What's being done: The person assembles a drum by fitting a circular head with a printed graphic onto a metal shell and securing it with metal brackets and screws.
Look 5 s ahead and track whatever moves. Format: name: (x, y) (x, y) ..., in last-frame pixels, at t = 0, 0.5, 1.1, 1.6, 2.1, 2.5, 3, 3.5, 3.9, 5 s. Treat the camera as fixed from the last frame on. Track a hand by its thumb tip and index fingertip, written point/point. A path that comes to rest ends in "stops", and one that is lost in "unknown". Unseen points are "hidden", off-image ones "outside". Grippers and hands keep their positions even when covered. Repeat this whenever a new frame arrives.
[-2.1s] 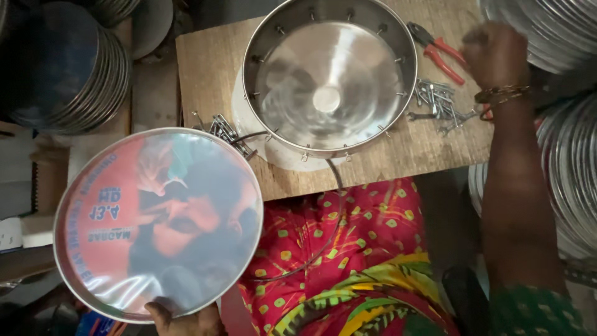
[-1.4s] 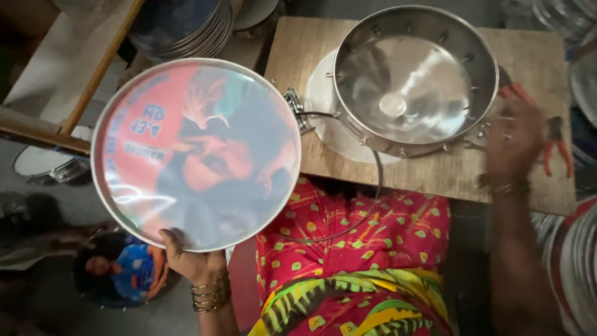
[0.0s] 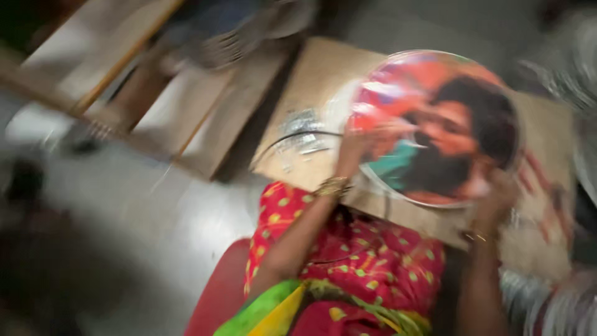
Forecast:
printed drum head: (434, 128) (424, 157) (435, 132) (446, 107) (446, 107) (446, 107) (446, 107) (446, 107) (446, 107) (436, 113)
steel drum shell: (413, 144) (413, 144) (413, 144) (413, 144) (413, 144) (413, 144) (413, 144) (413, 144) (413, 144) (399, 186)
dark metal hoop: (312, 168) (312, 168) (312, 168) (312, 168) (325, 185) (297, 186) (374, 150) (445, 116) (442, 113) (435, 113)
left hand: (358, 139)/(363, 140) (387, 142)/(383, 139) (393, 133)/(383, 125) (274, 186)/(261, 172) (261, 184)/(256, 174) (222, 201)/(221, 186) (274, 170)/(268, 149) (350, 100)/(346, 87) (353, 92)/(350, 80) (351, 100)/(328, 94)
right hand: (478, 163)/(485, 160) (395, 141)/(401, 136) (374, 139)/(378, 134) (443, 190)/(447, 183) (389, 208)/(390, 204) (372, 209)/(371, 199) (470, 182)/(473, 167) (524, 158)/(527, 150) (519, 152)/(528, 142) (517, 149)/(499, 135)

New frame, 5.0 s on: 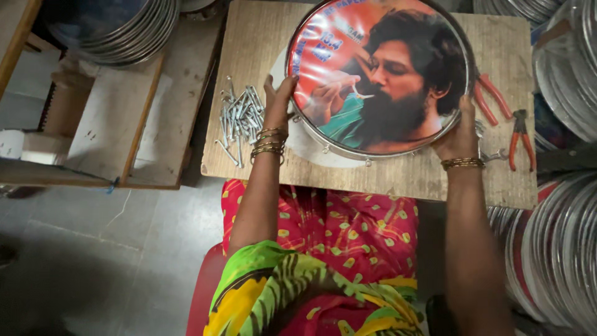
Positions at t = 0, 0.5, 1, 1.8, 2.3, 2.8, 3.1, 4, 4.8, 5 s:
printed drum head: (379, 75) (368, 90) (364, 100) (359, 102) (361, 99) (359, 95) (366, 95) (356, 100) (356, 94) (356, 94)
steel drum shell: (364, 157) (352, 174) (352, 177) (353, 182) (352, 180) (340, 172) (339, 171) hidden (341, 181) (341, 181)
dark metal hoop: (379, 75) (366, 90) (363, 98) (360, 100) (362, 98) (358, 95) (364, 94) (355, 100) (356, 94) (356, 94)
bolt with metal bracket: hidden hidden hidden hidden hidden hidden hidden hidden (436, 175) (371, 209)
left hand: (291, 79)/(270, 77) (278, 106)/(286, 103) (283, 112)/(269, 90) (277, 117)/(267, 100) (277, 115)/(266, 96) (283, 116)/(270, 101) (293, 142)/(283, 131) (330, 183)/(329, 171) (355, 213)/(362, 199) (346, 230)/(353, 208)
right hand: (466, 96)/(448, 85) (460, 108)/(439, 101) (447, 115)/(458, 103) (447, 123)/(455, 106) (448, 121)/(460, 106) (459, 131)/(459, 121) (476, 153)/(480, 148) (476, 148)/(482, 146) (471, 182)/(461, 176) (395, 209)/(386, 196)

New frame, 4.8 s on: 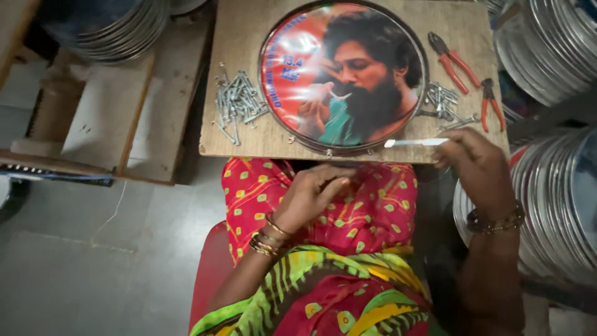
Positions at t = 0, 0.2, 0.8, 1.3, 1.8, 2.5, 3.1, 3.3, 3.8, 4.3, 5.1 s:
printed drum head: (342, 75) (342, 75) (342, 75) (342, 75) (342, 75) (342, 75) (342, 75) (342, 75) (342, 75) (347, 87) (351, 97)
dark metal hoop: (342, 75) (342, 75) (342, 75) (342, 75) (342, 75) (342, 75) (342, 75) (342, 75) (342, 75) (347, 87) (351, 97)
bolt with metal bracket: (416, 143) (359, 173) (335, 151) (329, 160) (324, 168) (307, 167) (341, 190) (342, 185) (340, 182) (343, 164) (342, 168)
left hand: (345, 184)/(351, 172) (338, 192)/(342, 170) (328, 185)/(323, 176) (322, 175)/(321, 163) (319, 177)/(321, 162) (315, 162)/(308, 169) (344, 205)/(331, 197) (337, 202)/(336, 192) (334, 195)/(329, 193) (316, 160)/(328, 143) (337, 174)/(340, 158)
right hand: (447, 144)/(439, 141) (381, 171)/(372, 162) (350, 174)/(341, 171) (351, 165)/(338, 150) (341, 187)/(336, 179) (340, 190)/(341, 184) (345, 194)/(344, 192) (346, 191)/(344, 186) (340, 190)/(339, 188) (345, 169)/(345, 162) (343, 175)/(343, 171)

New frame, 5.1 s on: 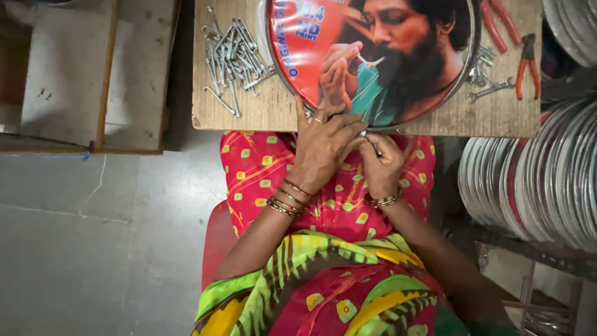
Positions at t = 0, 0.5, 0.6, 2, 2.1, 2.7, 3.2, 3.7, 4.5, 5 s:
left hand: (359, 142)/(364, 123) (360, 137)/(363, 122) (360, 137)/(364, 124) (371, 131)/(369, 120) stops
right hand: (363, 141)/(363, 136) (354, 156)/(350, 147) (353, 156)/(347, 145) (363, 138)/(361, 134) (362, 139)/(359, 134) (364, 141)/(361, 135) (363, 138)/(354, 133) (362, 138)/(355, 131) (363, 139)/(358, 133) (363, 139)/(351, 136)

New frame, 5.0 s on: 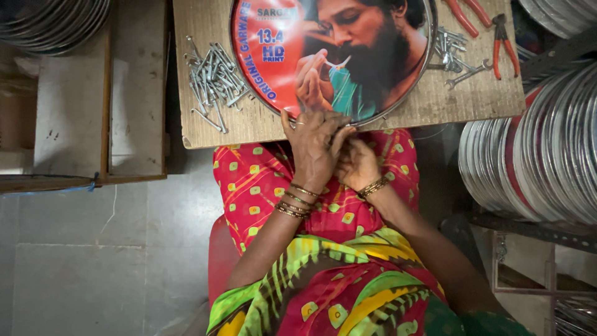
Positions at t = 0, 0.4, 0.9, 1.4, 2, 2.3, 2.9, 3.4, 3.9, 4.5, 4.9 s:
right hand: (352, 139)/(340, 138) (353, 138)/(347, 146) (352, 135)/(348, 144) (353, 139)/(343, 142) (353, 136)/(345, 139) (353, 135)/(342, 136) (352, 135)/(348, 146) stops

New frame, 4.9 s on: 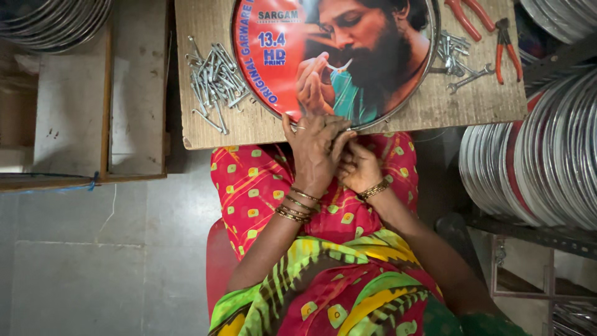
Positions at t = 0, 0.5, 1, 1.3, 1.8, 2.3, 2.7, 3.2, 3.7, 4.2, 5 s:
printed drum head: (334, 41) (336, 40) (349, 36) (350, 34) (339, 41) (335, 44) (337, 38) (336, 35) (333, 37) (337, 30) (333, 41)
dark metal hoop: (334, 41) (336, 40) (349, 36) (350, 34) (339, 41) (335, 44) (337, 38) (336, 35) (333, 37) (337, 30) (333, 41)
bolt with metal bracket: hidden hidden hidden hidden hidden hidden hidden hidden (457, 71) (471, 83) (472, 68)
left hand: (351, 133)/(347, 124) (351, 134)/(347, 125) (324, 116)/(316, 101) (324, 84)/(298, 61) (338, 46)/(304, 22) (378, 121)/(393, 76) (349, 136)/(380, 95) (347, 136)/(378, 94) (333, 136)/(363, 101) (340, 128)/(355, 103) (391, 118)/(398, 87)
right hand: (354, 139)/(351, 151) (352, 139)/(348, 147) (364, 148)/(360, 145) (400, 136)/(396, 132) (452, 118)/(453, 115) (458, 88)/(455, 84) (444, 56)/(455, 48) (453, 59)/(458, 60) (465, 67)/(465, 74) (466, 103)/(460, 103) (455, 86)/(457, 84)

